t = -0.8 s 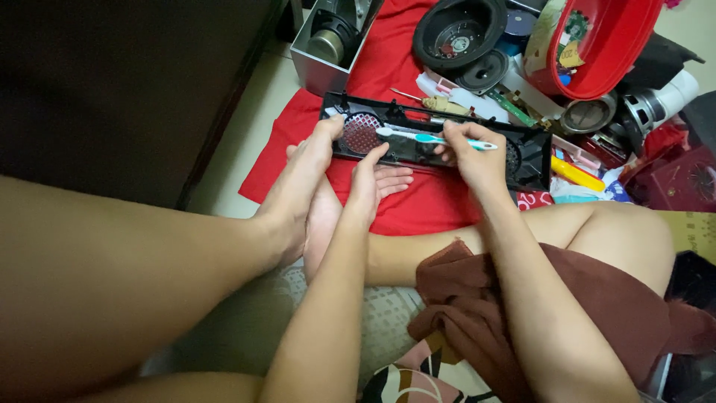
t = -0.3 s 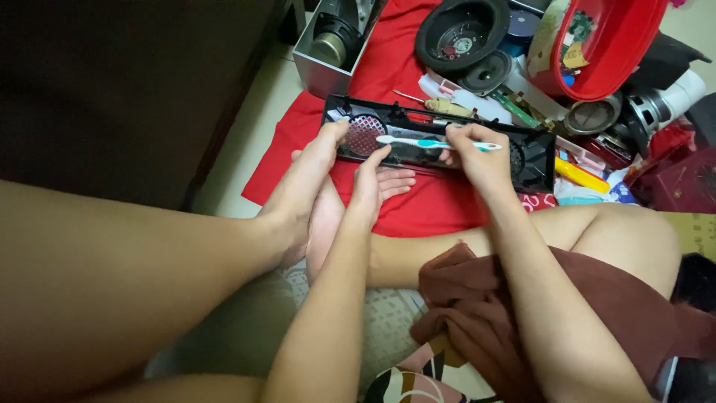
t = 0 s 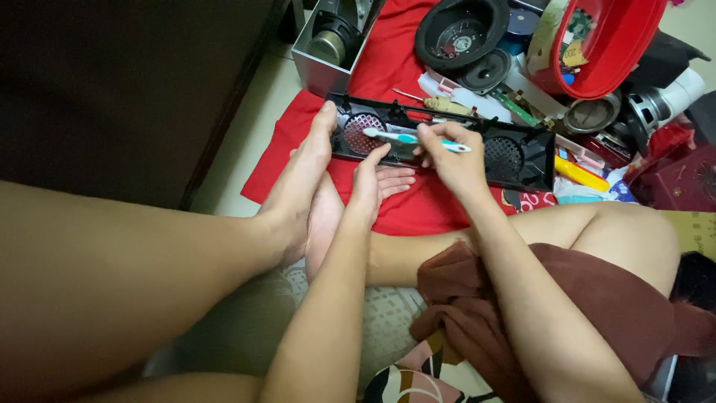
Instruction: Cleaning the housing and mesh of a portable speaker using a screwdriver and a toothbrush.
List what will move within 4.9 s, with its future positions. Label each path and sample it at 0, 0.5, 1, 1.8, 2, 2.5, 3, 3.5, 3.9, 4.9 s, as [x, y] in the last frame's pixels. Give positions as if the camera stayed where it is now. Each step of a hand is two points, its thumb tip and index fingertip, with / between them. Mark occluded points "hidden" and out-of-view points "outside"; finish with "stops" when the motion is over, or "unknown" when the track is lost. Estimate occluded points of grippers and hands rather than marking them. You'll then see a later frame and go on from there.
white and teal toothbrush: [416, 140] [416, 147] [417, 141] [402, 138] [401, 139] [421, 139] [420, 141] [427, 139] [411, 144] [540, 133]
right hand: [420, 127]/[421, 135] [420, 132]/[422, 142] [422, 135]/[421, 138] [411, 141]/[406, 136] [410, 143]/[406, 137] [432, 139]/[427, 137] [432, 141]/[427, 139] [438, 139]/[434, 137] [423, 143]/[418, 140] [582, 115]/[565, 130]

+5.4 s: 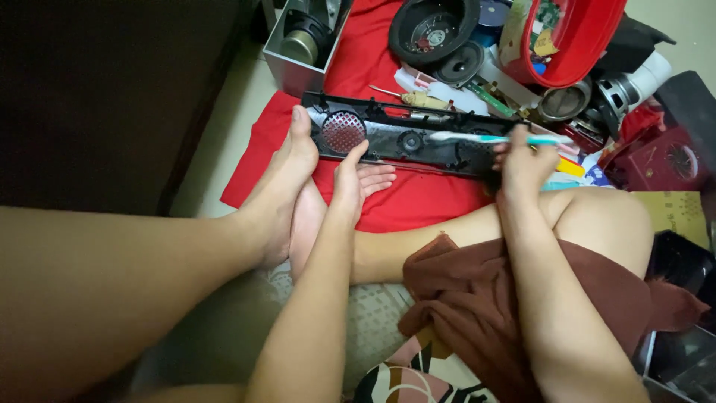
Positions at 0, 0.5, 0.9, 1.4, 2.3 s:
white and teal toothbrush: [500, 139] [490, 132] [518, 141] [510, 144] [486, 149]
right hand: [526, 126]/[515, 135] [527, 109]/[497, 129] [551, 127]/[541, 131] [548, 135]/[529, 141] [515, 133]/[504, 142]

